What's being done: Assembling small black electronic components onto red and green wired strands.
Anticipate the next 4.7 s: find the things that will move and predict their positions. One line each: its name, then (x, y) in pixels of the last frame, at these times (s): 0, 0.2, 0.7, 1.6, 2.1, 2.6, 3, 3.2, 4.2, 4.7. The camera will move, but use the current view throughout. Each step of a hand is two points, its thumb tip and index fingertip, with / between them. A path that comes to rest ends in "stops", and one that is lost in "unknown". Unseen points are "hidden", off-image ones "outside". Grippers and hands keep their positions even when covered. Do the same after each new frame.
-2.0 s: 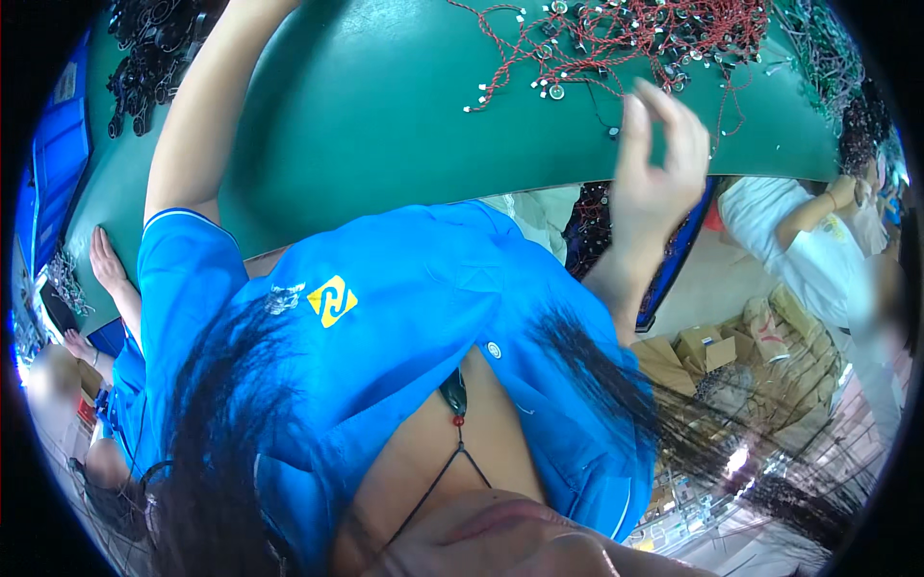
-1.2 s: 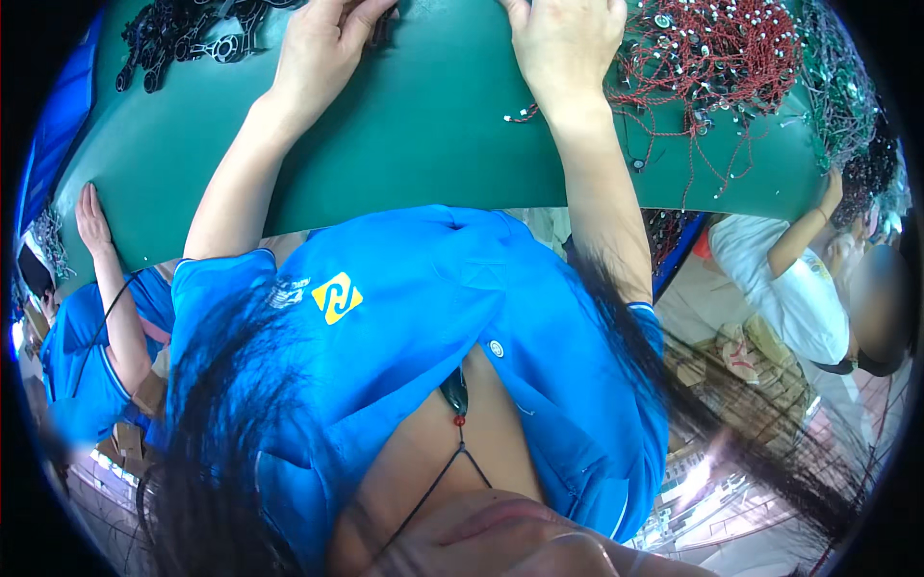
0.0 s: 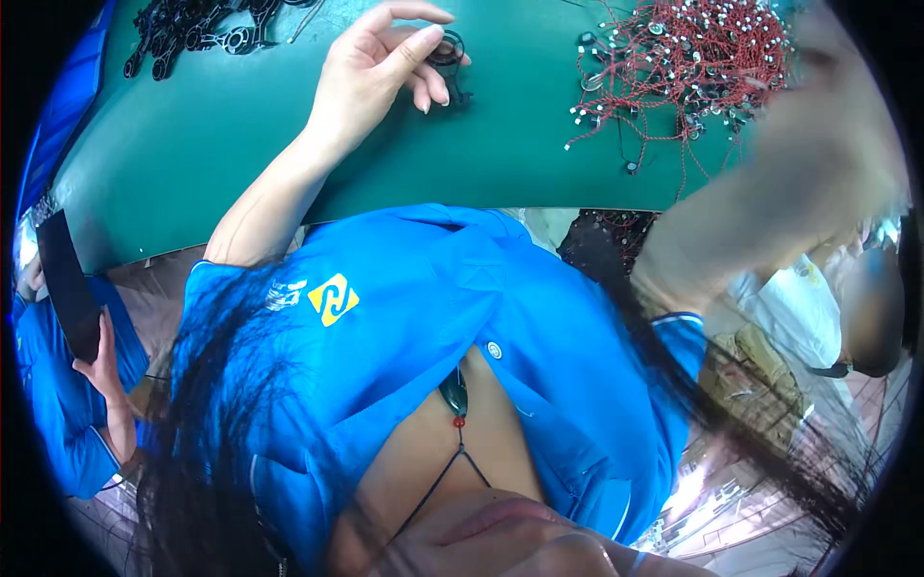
black plastic housing: (448, 55) (462, 60) (488, 75) (481, 87) (520, 119) (675, 234) hidden hidden hidden hidden
small round speaker with red twisted wire: hidden (473, 49) (487, 82) (484, 95) (526, 114) hidden hidden hidden hidden hidden
black plastic housing: hidden hidden hidden hidden hidden outside (406, 20) (457, 64) (501, 86) (499, 91)
small round speaker with red twisted wire: (631, 167) (631, 167) (631, 167) (631, 167) (631, 167) (631, 167) (623, 161) (635, 154) (508, 99) (502, 105)
left hand: (435, 35)/(454, 29) (453, 47)/(477, 39) (473, 77)/(496, 60) (478, 99)/(493, 71) (337, 17)/outside outside (414, 38)/outside (458, 76)/(481, 42) (482, 91)/(506, 68) (486, 115)/(507, 75)
right hand: outside (498, 64)/(502, 57) (493, 96)/(494, 102) (486, 115)/(502, 125) (535, 154)/(548, 159) (664, 226)/(675, 221) (636, 174)/(634, 151) (642, 158)/(647, 149) (510, 111)/(501, 121) (506, 118)/(510, 123)

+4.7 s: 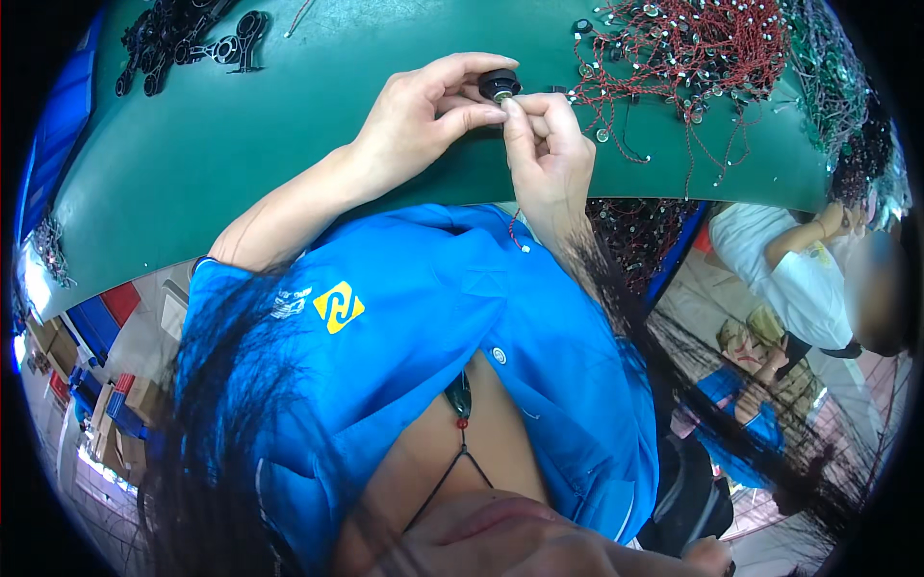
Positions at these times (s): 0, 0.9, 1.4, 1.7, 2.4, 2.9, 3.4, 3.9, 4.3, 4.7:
black plastic housing: (498, 82) (484, 84) (676, 200) hidden hidden hidden hidden hidden hidden hidden
small round speaker with red twisted wire: (502, 97) (489, 93) (676, 198) hidden hidden hidden hidden hidden hidden hidden
black plastic housing: (251, 30) (251, 30) (249, 36) (258, 26) (363, 16) (476, 68) (486, 74) (475, 84) (514, 105) hidden
small round speaker with red twisted wire: hidden hidden hidden hidden hidden (519, 74) (491, 87) (480, 91) (520, 110) hidden
left hand: (487, 108)/(506, 66) (482, 96)/(490, 76) (236, 18)/outside (252, 26)/(245, 11) (360, 28)/outside (461, 71)/(483, 45) (477, 89)/(490, 58) (477, 98)/(480, 70) (429, 93)/(442, 42) (205, 74)/(216, 35)
right hand: (508, 110)/(512, 115) (479, 122)/(498, 123) (668, 213)/(672, 231) (663, 181)/(669, 175) (795, 138)/(796, 132) (538, 85)/(536, 86) (494, 96)/(495, 103) (483, 110)/(503, 118) (530, 131)/(548, 141) (708, 226)/(711, 233)

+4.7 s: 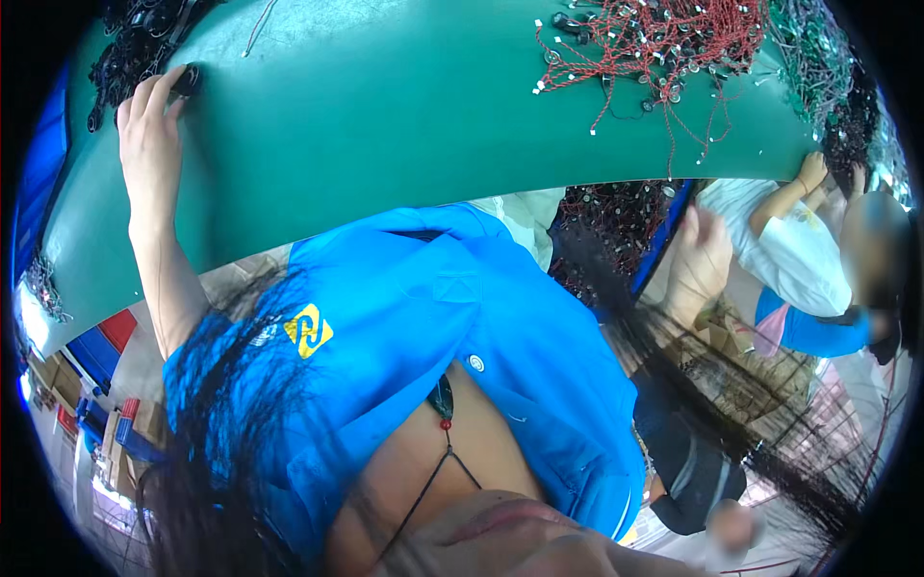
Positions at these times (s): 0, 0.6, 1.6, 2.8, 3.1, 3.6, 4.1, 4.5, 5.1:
black plastic housing: (186, 81) (244, 49) (455, 42) (447, 60) (439, 65) hidden hidden hidden hidden
small round speaker with red twisted wire: hidden (569, 28) (463, 60) (454, 71) (443, 74) hidden hidden hidden hidden
small round speaker with red twisted wire: hidden hidden (430, 134) (430, 134) (430, 134) (430, 134) (418, 119) (447, 91) (464, 84)
left hand: (172, 100)/(179, 62) (243, 57)/(236, 31) (438, 51)/(450, 29) (447, 78)/(449, 49) (442, 75)/(446, 53) (374, 50)/(384, 23) outside outside outside
right hand: (689, 205)/(693, 211) (570, 33)/(580, 21) (470, 74)/(460, 83) (453, 88)/(459, 111) (447, 92)/(464, 102) (699, 206)/(703, 207) (446, 130)/(432, 109) (457, 104)/(472, 104) (477, 96)/(481, 100)

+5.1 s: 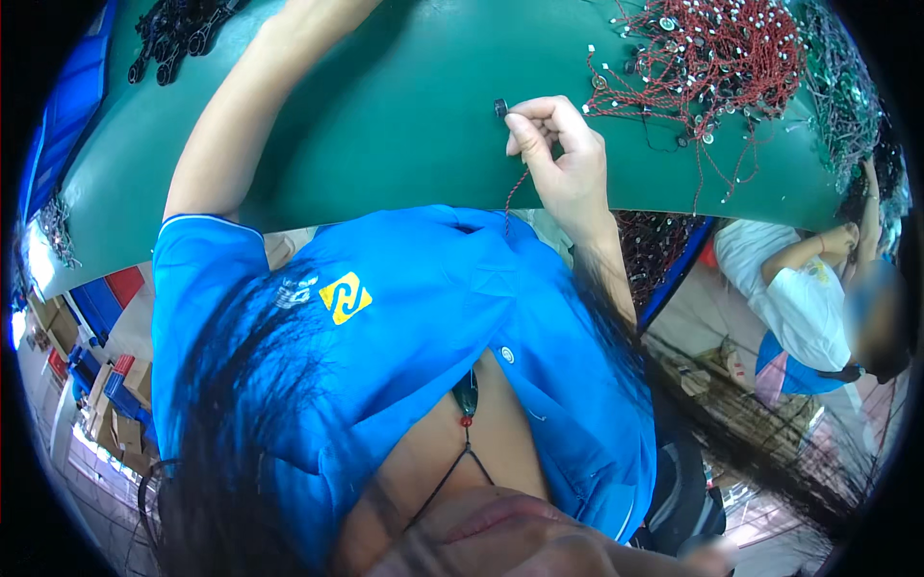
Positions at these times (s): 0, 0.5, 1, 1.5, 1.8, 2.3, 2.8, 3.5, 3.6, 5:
small round speaker with red twisted wire: (501, 108) (492, 95) (490, 105) (479, 105) (462, 108) (699, 240) hidden hidden hidden hidden
black plastic housing: hidden (473, 85) (485, 95) (480, 95) (466, 100) (698, 242) hidden hidden hidden hidden
black plastic housing: hidden hidden hidden hidden hidden hidden hidden (345, 2) outside (461, 70)
small round speaker with red twisted wire: hidden hidden hidden hidden hidden hidden hidden hidden outside (466, 78)
left hand: outside (464, 96)/(486, 62) (475, 108)/(501, 71) (478, 112)/(497, 78) (470, 108)/(480, 85) outside outside (351, 5)/outside (364, 14)/outside (459, 88)/(476, 54)
right hand: (512, 118)/(515, 123) (499, 112)/(509, 112) (496, 128)/(500, 118) (495, 136)/(493, 122) (484, 135)/(479, 121) (709, 243)/(716, 245) outside outside (517, 3)/(525, 1) (482, 102)/(480, 96)

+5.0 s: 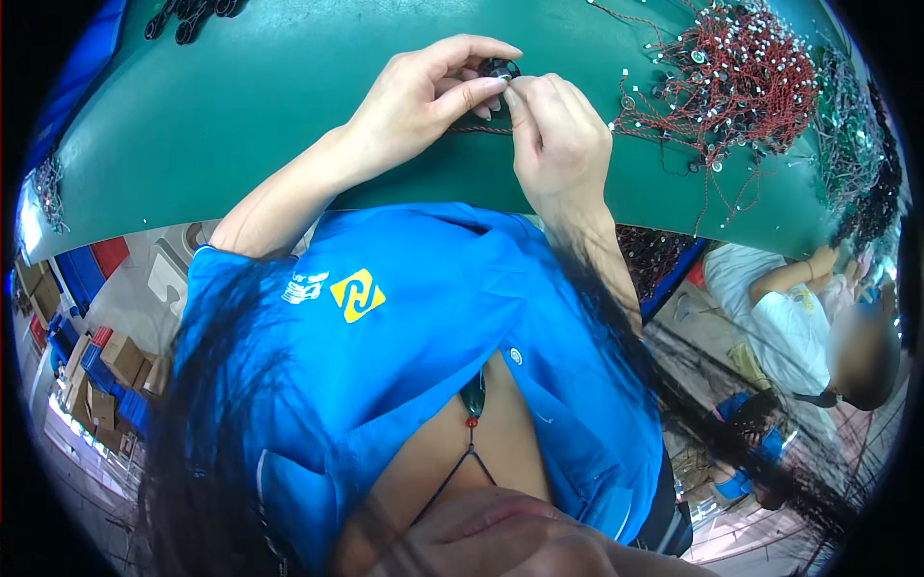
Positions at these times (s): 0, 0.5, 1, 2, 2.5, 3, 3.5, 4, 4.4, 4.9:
black plastic housing: (498, 71) (489, 80) (630, 143) hidden hidden hidden hidden hidden hidden hidden
small round speaker with red twisted wire: (504, 79) (495, 87) (632, 148) hidden hidden hidden hidden hidden hidden hidden
black plastic housing: hidden hidden hidden (459, 28) (509, 64) (526, 81) (525, 93) (505, 90) (513, 93) (490, 180)
small round speaker with red twisted wire: hidden hidden hidden hidden hidden (519, 100) (527, 105) (508, 101) (503, 138) (495, 185)
left hand: (495, 88)/(514, 57) (483, 87)/(505, 64) (407, 6)/outside (443, 43)/(441, 16) (509, 72)/(529, 46) (513, 86)/(533, 67) (511, 116)/(531, 79) (507, 102)/(513, 77) (505, 101)/(519, 84) (482, 210)/(505, 173)
right hand: (516, 105)/(515, 99) (510, 115)/(501, 101) (625, 163)/(632, 164) (608, 112)/(631, 110) (837, 180)/(841, 170) (522, 112)/(532, 111) (526, 122)/(537, 130) (514, 126)/(519, 119) (516, 132)/(522, 127) (506, 202)/(513, 198)

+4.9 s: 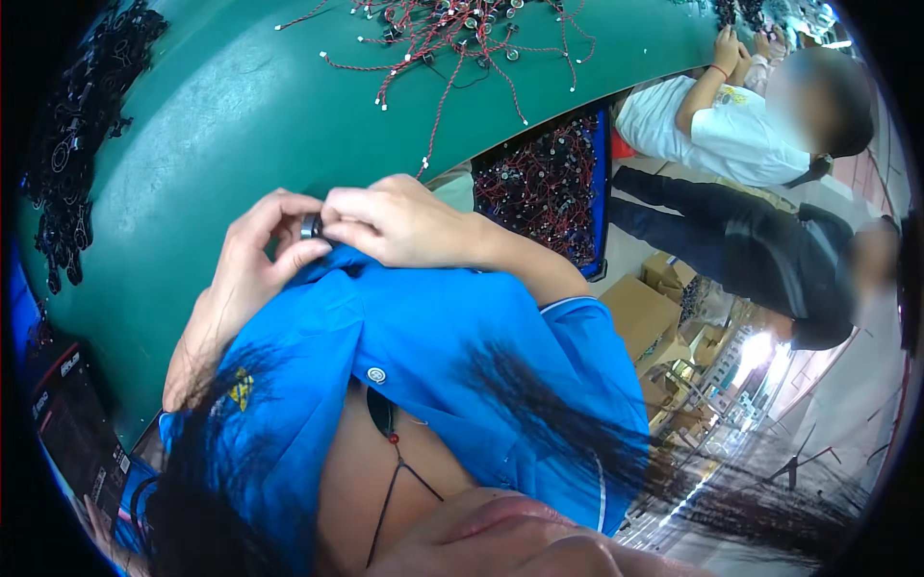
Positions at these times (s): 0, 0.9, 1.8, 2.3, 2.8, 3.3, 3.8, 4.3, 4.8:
black plastic housing: (309, 226) (326, 143) (326, 152) (323, 147) (497, 109) hidden hidden hidden hidden
small round speaker with red twisted wire: (316, 226) (336, 151) hidden hidden hidden hidden hidden hidden hidden
black plastic housing: hidden hidden hidden hidden hidden hidden (310, 115) (314, 145) (336, 170)
left hand: (324, 252)/(319, 211) (323, 165)/(327, 119) (326, 165)/(327, 131) (329, 159)/(329, 136) (229, 143)/(210, 115) (148, 138)/(147, 113) (308, 176)/(313, 155) (304, 144)/(312, 124) (329, 172)/(340, 140)
right hand: (331, 234)/(336, 225) (351, 158)/(356, 158) (337, 167)/(349, 165) (335, 166)/(353, 160) (506, 128)/(514, 127) (460, 108)/(463, 94) (327, 138)/(327, 135) (502, 59)/(505, 59) (520, 28)/(541, 26)

